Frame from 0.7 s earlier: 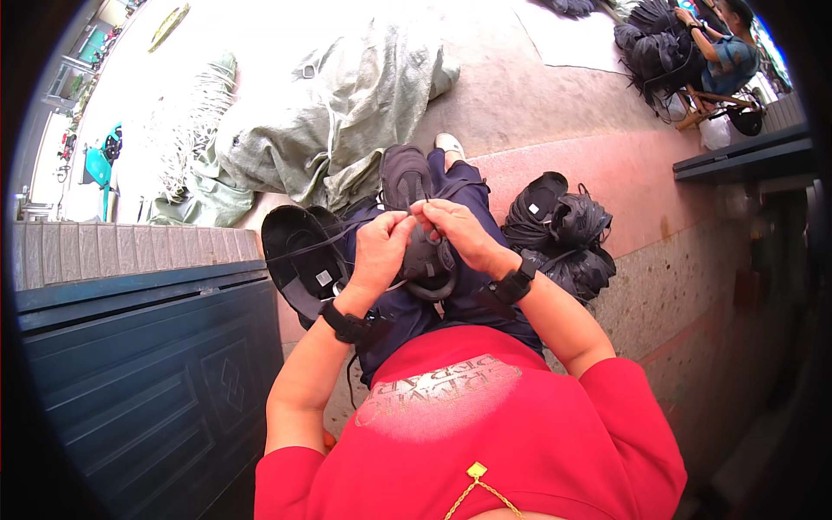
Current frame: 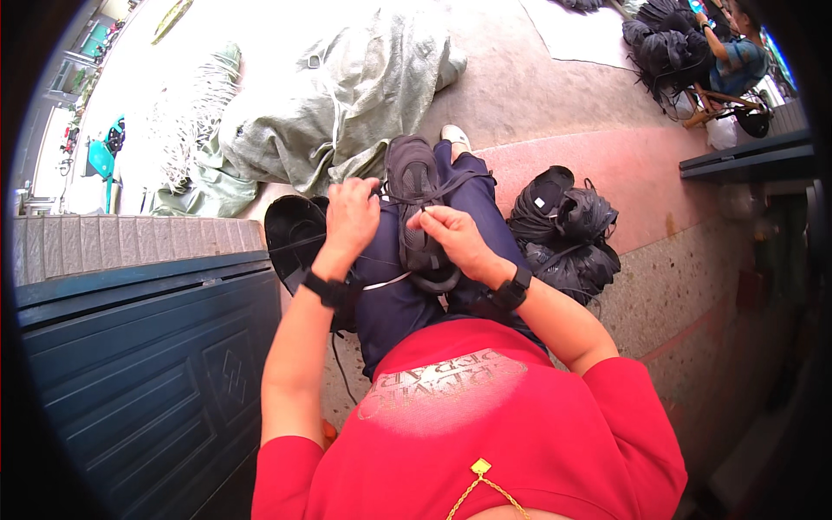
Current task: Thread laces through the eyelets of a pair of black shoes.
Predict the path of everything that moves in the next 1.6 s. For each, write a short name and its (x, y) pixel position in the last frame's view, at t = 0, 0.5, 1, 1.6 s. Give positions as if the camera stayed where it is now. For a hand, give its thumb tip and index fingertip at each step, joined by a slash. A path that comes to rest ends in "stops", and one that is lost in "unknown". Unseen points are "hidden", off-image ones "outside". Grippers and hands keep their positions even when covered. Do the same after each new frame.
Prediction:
black shoelace: (400, 203) (386, 191) (380, 159) (408, 203)
black shoe: (296, 244) (296, 244) (321, 245) (309, 254)
left hand: (377, 198)/(380, 188) (321, 173)/(324, 167) (295, 57)/(299, 52) (286, 194)/(264, 168)
right hand: (420, 217)/(411, 226) (419, 250)/(416, 260) (406, 246)/(401, 254) (417, 239)/(414, 249)

